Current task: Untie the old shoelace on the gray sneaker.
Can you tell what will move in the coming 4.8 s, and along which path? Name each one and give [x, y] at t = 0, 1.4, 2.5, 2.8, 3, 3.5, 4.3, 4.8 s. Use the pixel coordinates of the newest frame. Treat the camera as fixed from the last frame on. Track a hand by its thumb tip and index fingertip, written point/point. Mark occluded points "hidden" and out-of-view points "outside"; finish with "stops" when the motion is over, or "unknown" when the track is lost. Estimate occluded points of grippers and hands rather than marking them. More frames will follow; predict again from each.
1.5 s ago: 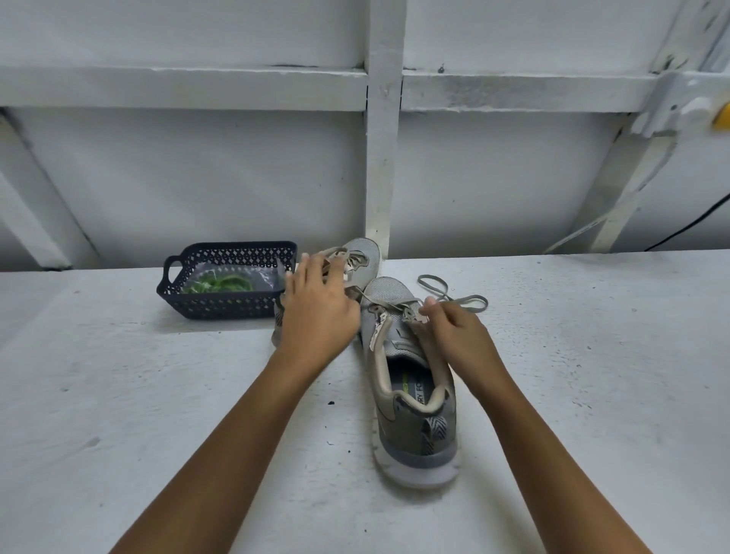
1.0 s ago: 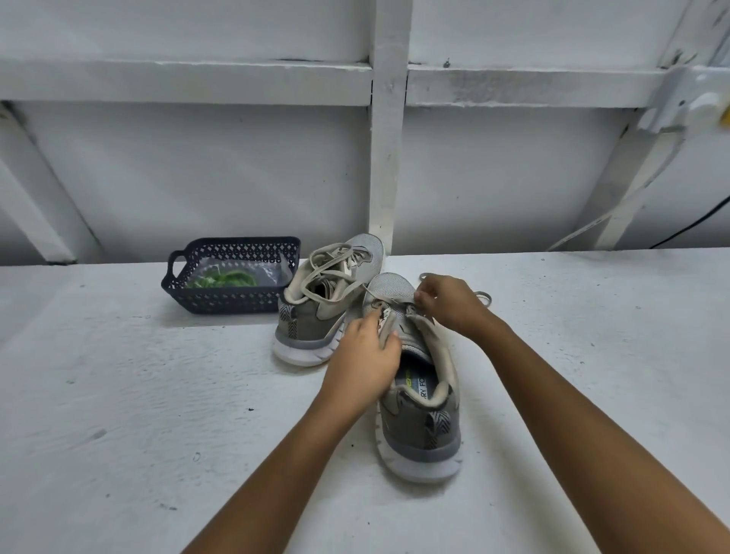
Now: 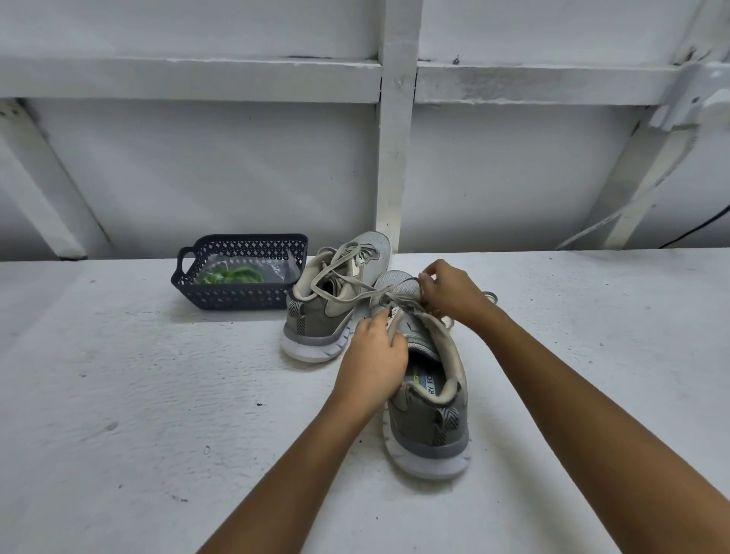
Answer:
flat gray shoelace: [399, 292] [423, 294] [413, 301] [434, 293] [419, 298] [423, 291] [417, 290] [415, 293]
left hand: [396, 325]/[392, 306] [393, 327]/[391, 306] [392, 328]/[389, 306] [392, 329]/[393, 308] [392, 328]/[393, 310] [393, 329]/[390, 307] [415, 298]/[388, 299] [389, 286]/[387, 286]
right hand: [423, 277]/[425, 283] [451, 261]/[439, 265] [421, 292]/[429, 309] [462, 239]/[454, 251] [418, 291]/[425, 307] [426, 276]/[428, 293] [426, 286]/[432, 308] [425, 316]/[424, 315]

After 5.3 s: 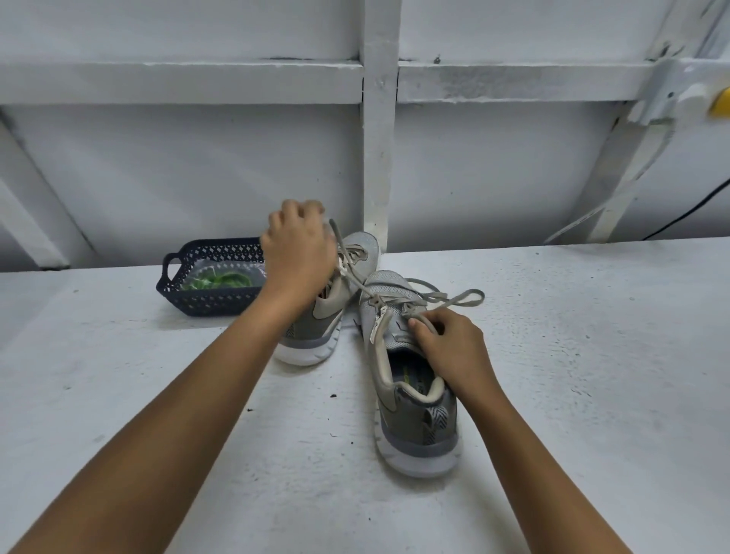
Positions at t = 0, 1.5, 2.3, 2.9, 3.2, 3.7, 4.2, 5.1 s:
flat gray shoelace: [382, 290] [368, 283] [368, 283] [359, 275] [342, 259] [329, 256] [375, 275] [351, 240]
left hand: [325, 225]/[318, 207] [315, 236]/[313, 226] [331, 252]/[337, 223] [330, 246]/[328, 236] [360, 276]/[352, 288] [365, 258]/[364, 267] [380, 248]/[390, 257] [367, 187]/[406, 204]
right hand: [413, 315]/[413, 314] [414, 314]/[411, 316] [414, 314]/[412, 314] [414, 315]/[412, 315] [415, 314]/[412, 315] [414, 314]/[411, 317] [411, 269]/[410, 252] [350, 274]/[348, 276]

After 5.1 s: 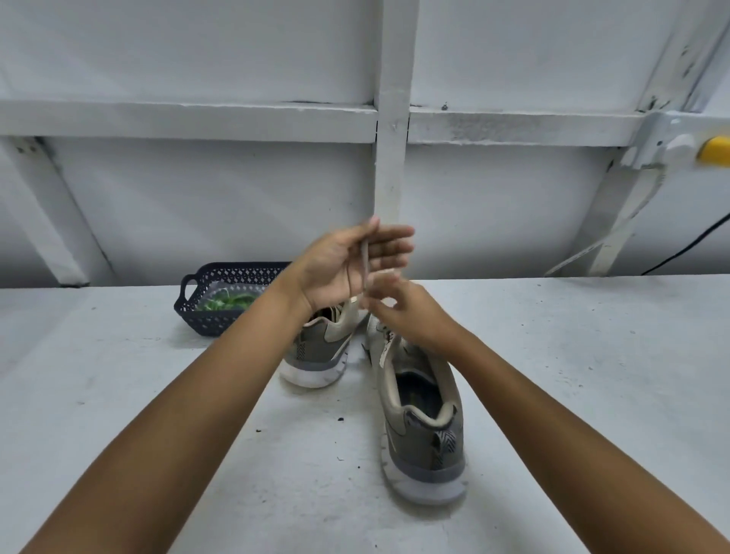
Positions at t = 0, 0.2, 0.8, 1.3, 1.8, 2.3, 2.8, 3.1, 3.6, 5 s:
flat gray shoelace: [365, 268] [349, 289] [364, 249] [350, 251] [349, 256] [360, 252] [359, 265] [368, 269] [345, 256] [368, 274]
left hand: [382, 221]/[418, 238] [347, 203]/[381, 213] [367, 216]/[383, 269] [352, 195]/[396, 212] [348, 218]/[379, 242] [333, 182]/[413, 232] [342, 208]/[407, 260] [352, 203]/[421, 272] [321, 194]/[387, 237] [352, 212]/[415, 275]
right hand: [362, 300]/[360, 302] [351, 327]/[364, 338] [373, 198]/[372, 219] [358, 281]/[356, 305] [364, 224]/[364, 239] [370, 274]/[366, 287] [363, 213]/[368, 226] [374, 221]/[377, 238] [355, 284]/[354, 313] [357, 203]/[360, 212]

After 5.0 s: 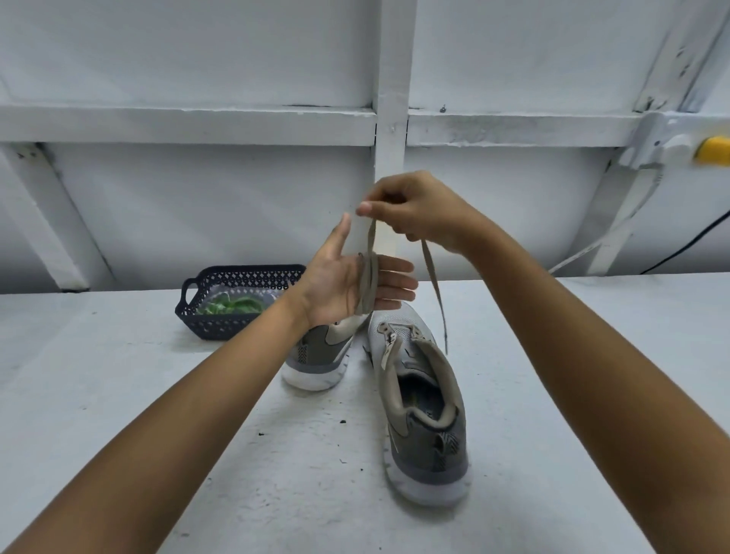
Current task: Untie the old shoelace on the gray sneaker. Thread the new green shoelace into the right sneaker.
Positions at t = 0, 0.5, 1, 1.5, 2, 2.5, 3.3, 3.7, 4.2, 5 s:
flat gray shoelace: [368, 276] [349, 245] [356, 279] [351, 289] [351, 299] [344, 285] [236, 375] [240, 379] [245, 381] [245, 381]
green shoelace: [232, 306] [232, 306] [232, 306] [232, 306] [232, 306] [232, 306] [232, 306] [232, 306] [223, 305] [209, 303]
left hand: [353, 215]/[416, 277] [317, 180]/[395, 221] [349, 214]/[402, 278] [370, 254]/[394, 283] [380, 264]/[399, 298] [342, 269]/[345, 274] [227, 348]/[230, 362] [233, 352]/[232, 355] [241, 280]/[248, 286] [272, 297]/[268, 311]
right hand: [357, 205]/[360, 215] [353, 293]/[342, 306] [367, 229]/[356, 235] [370, 266]/[349, 253] [364, 276]/[357, 285] [362, 273]/[362, 282] [256, 369]/[252, 374] [261, 376]/[255, 373] [267, 223]/[276, 234] [292, 289]/[301, 282]

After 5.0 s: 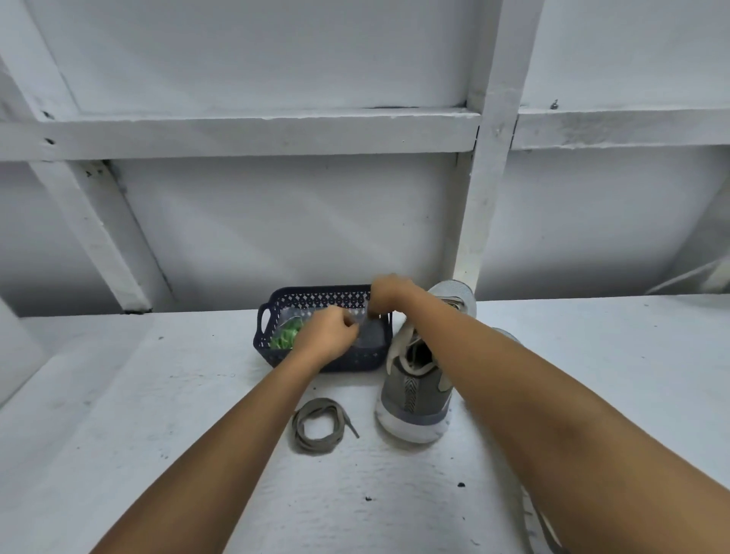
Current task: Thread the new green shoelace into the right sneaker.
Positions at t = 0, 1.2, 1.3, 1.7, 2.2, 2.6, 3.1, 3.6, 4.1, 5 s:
clear plastic bag of green laces: [325, 326] [498, 300] [503, 302] [503, 285] [518, 318] [549, 294] [533, 294] [533, 316] [494, 297] [454, 285]
green shoelace: [289, 334] [490, 337] [492, 338] [487, 329] [495, 338] [511, 303] [494, 284] [507, 316] [544, 306] [575, 383]
left hand: [354, 325]/[354, 343] [486, 227]/[490, 228] [495, 232]/[497, 231] [449, 218]/[454, 221] [526, 245]/[537, 256] [427, 273]/[438, 297] [449, 273]/[460, 269] [483, 307]/[498, 296] [409, 281]/[420, 276] [376, 272]/[381, 267]
right hand: [370, 313]/[377, 304] [484, 216]/[489, 227] [494, 225]/[499, 232] [534, 237]/[547, 240] [524, 273]/[501, 266] [550, 265]/[547, 241] [535, 301]/[520, 297] [500, 314]/[487, 311] [545, 299]/[535, 303] [513, 322]/[500, 301]

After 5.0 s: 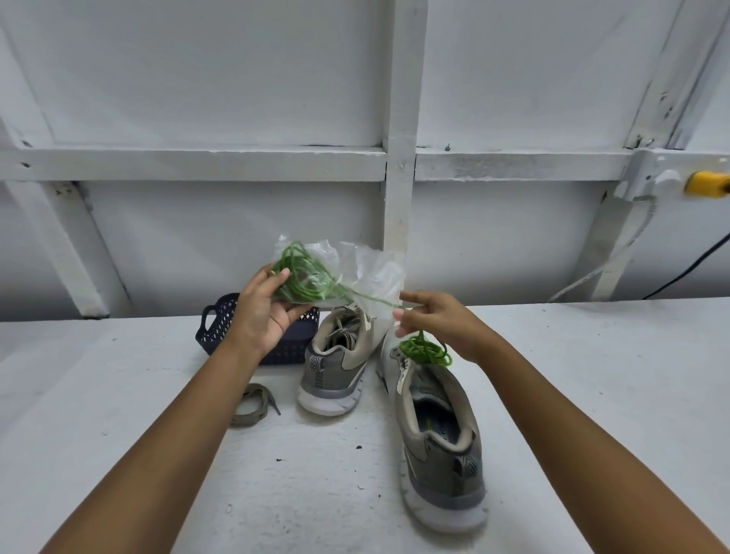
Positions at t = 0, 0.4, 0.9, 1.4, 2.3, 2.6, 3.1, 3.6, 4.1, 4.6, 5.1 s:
clear plastic bag of green laces: [339, 276] [330, 272] [333, 276] [326, 277] [266, 312] [271, 317] stops
green shoelace: [422, 347] [424, 349] [424, 350] [420, 347] [420, 347] [420, 347] [420, 347] [417, 349] [430, 332] [423, 319] [405, 328]
left hand: [291, 271]/[292, 266] [278, 267]/[280, 262] [279, 267]/[280, 262] [273, 271]/[273, 265] [223, 319]/[238, 312] [230, 328]/[239, 324] [331, 291]/[336, 292] [384, 370]/[377, 357] [379, 310]/[383, 307] [403, 334]/[404, 335] [364, 293]/[372, 302]
right hand: [394, 309]/[390, 295] [436, 324]/[430, 310] [407, 298]/[398, 304] [386, 271]/[376, 286] [312, 314]/[310, 307] [296, 325]/[311, 325] [353, 306]/[345, 308] [435, 352]/[426, 352] [436, 312]/[436, 322] [431, 293]/[419, 301] [435, 357]/[427, 363]

